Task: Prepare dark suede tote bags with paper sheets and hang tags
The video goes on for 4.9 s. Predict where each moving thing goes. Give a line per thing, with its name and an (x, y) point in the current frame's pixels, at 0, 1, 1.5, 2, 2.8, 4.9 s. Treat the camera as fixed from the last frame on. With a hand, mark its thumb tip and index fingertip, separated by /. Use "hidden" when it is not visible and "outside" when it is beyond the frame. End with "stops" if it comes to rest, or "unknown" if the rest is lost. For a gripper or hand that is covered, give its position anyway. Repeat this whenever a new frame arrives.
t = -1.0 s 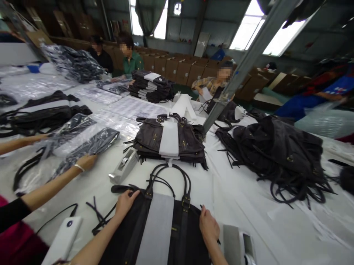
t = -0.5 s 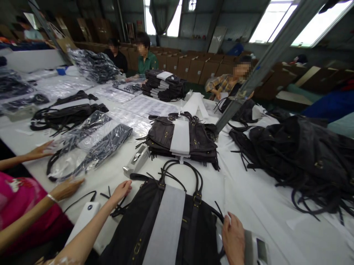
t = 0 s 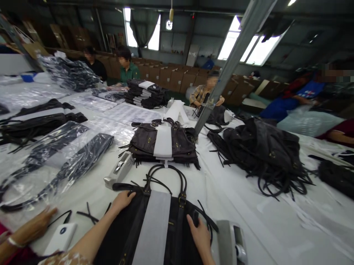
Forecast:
dark suede tote bag with paper band: (153, 232) (153, 231) (158, 208) (153, 231) (151, 232) (140, 220)
left hand: (135, 192)/(131, 196) (195, 218)/(193, 212) (190, 204)/(192, 206) (187, 203)/(185, 207) (189, 204)/(190, 210) (103, 207)/(104, 206)

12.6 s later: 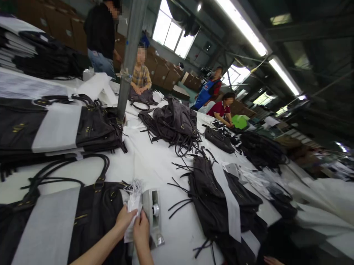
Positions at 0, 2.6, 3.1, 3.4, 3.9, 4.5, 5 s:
bundle of white hang tags: (133, 210) hidden hidden hidden (142, 186) stops

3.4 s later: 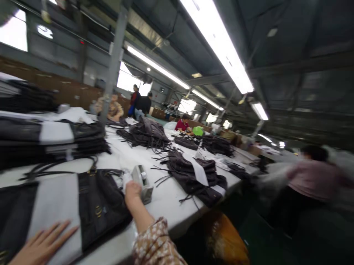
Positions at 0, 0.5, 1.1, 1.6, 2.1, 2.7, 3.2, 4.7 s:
white hang tag with string: hidden (117, 186) (100, 202) (107, 192) (95, 188) (81, 184) (81, 186) (69, 176)

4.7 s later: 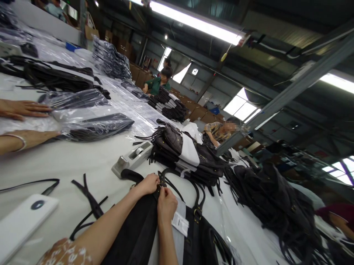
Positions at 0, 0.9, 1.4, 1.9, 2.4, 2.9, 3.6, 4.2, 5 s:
white hang tag with string: (180, 224) (164, 217) (163, 218) (162, 218) (150, 207) (145, 200) (165, 185) (157, 188) (128, 192)
left hand: (158, 183)/(158, 185) (163, 179)/(163, 179) (163, 181)/(162, 184) (163, 179)/(162, 183) (156, 170)/(157, 174) (160, 176)/(160, 172) (157, 169)/(158, 171) (162, 177)/(162, 173) (126, 188)/(124, 175)
right hand: (164, 189)/(162, 189) (162, 181)/(160, 183) (163, 183)/(161, 185) (165, 185)/(163, 186) (165, 201)/(160, 195) (162, 204)/(149, 199) (163, 185)/(159, 182) (158, 184)/(157, 179) outside

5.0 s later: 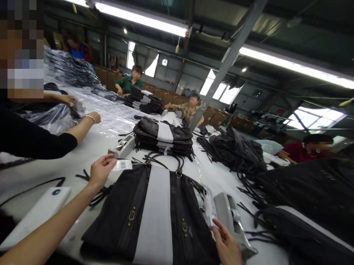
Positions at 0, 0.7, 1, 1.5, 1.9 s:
white hang tag with string: (122, 166) (125, 187) (125, 187) (127, 186) (128, 185)
left hand: (118, 161)/(116, 156) (114, 209)/(111, 188) (106, 218)/(102, 197) (123, 192)/(125, 181) (125, 188)/(130, 176)
right hand: (212, 224)/(212, 219) (212, 242)/(211, 241) (213, 237)/(208, 242) (194, 215)/(196, 206) (163, 194)/(160, 195)

